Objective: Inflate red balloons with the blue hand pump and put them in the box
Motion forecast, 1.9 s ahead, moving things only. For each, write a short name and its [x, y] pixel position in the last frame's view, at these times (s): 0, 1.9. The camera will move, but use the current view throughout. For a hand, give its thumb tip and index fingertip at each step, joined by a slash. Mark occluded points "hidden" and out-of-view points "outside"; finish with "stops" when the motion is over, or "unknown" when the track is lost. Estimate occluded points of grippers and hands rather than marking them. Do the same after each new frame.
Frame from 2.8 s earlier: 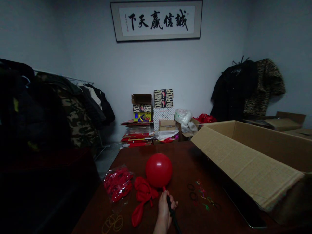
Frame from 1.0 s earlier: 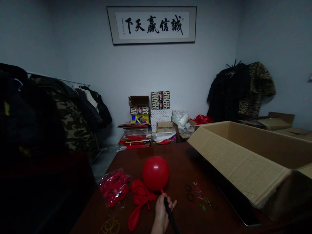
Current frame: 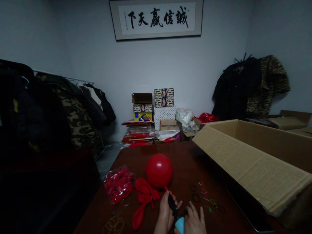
blue hand pump with black nozzle: [178, 219] [181, 230]
right hand: [178, 224]/[181, 215] outside/[187, 231]

